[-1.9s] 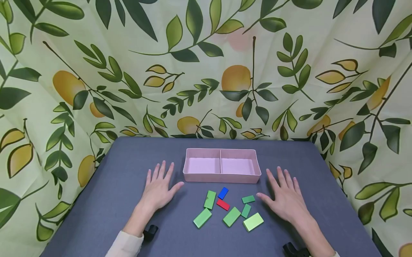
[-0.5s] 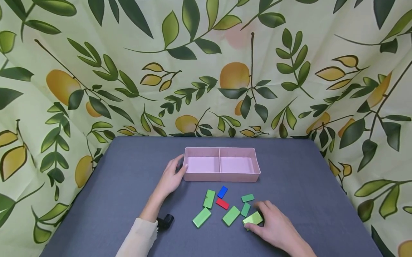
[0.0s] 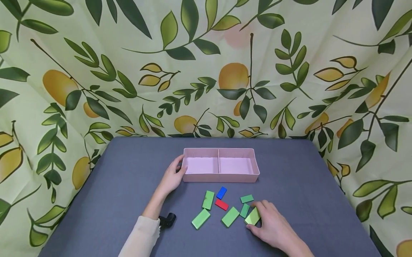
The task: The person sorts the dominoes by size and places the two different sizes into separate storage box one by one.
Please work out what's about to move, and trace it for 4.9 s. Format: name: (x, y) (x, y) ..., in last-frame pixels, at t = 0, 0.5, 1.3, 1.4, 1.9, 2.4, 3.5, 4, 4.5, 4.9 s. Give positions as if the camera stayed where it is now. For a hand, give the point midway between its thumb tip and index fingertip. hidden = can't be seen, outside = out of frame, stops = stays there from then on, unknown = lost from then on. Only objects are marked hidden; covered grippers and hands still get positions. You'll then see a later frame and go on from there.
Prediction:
large light green domino: (253, 217) (256, 210) (258, 203) (257, 201) (254, 192) (251, 186) (235, 156) (228, 157) (225, 163) (223, 164)
right hand: (252, 220) (259, 215) (258, 206) (258, 204) (256, 196) (253, 189) (237, 159) (230, 159) (226, 165) (224, 167)

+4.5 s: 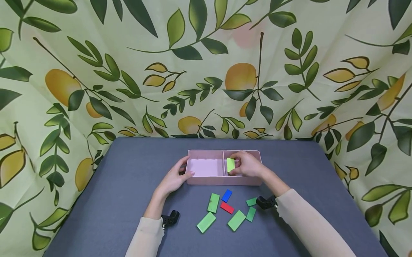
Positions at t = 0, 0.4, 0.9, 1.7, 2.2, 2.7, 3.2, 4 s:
right hand: (231, 167) (230, 169) (231, 167) (238, 169) (243, 182) (244, 198) (241, 212) (236, 224)

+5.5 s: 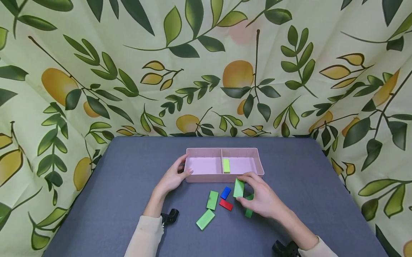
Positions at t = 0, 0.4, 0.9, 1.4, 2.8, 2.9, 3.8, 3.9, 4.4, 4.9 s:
large green domino: (239, 188) (241, 177) (239, 162) (236, 156) (233, 165) stops
right hand: (240, 191) (242, 179) (241, 164) (238, 158) (234, 166) (234, 166) (236, 158) (236, 159) (229, 173) (221, 188)

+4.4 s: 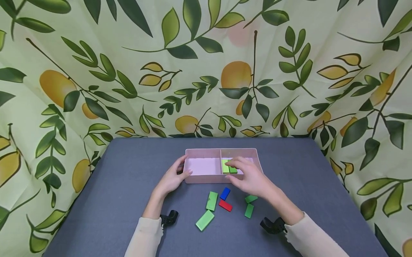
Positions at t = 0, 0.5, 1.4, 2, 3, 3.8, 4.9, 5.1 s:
large green domino: (212, 201) (212, 201) (211, 200) (212, 200) (215, 197) (224, 185) (241, 160) (241, 159)
right hand: (228, 173) (220, 189) (212, 203) (214, 202) (215, 200) (225, 187) (243, 162) (243, 161)

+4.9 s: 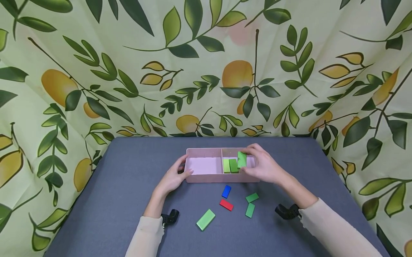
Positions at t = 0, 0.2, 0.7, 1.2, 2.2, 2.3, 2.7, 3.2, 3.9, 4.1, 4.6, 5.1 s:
right hand: (244, 161) (244, 160) (244, 161) (242, 164) (240, 161) (239, 161) (235, 163) (227, 177) (212, 206) (210, 213) (203, 223) (206, 225)

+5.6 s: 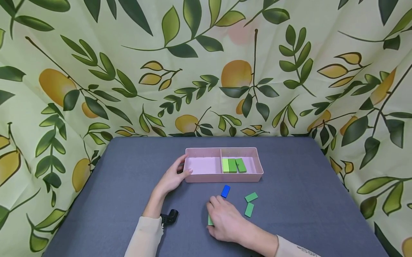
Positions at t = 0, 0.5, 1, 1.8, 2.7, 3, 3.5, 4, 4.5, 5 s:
large green domino: (210, 220) (215, 216) (224, 202) (245, 168) (250, 161) (249, 161) stops
right hand: (209, 220) (212, 216) (221, 202) (244, 168) (249, 162) (248, 164) (247, 167) (247, 167) (246, 166) (247, 163)

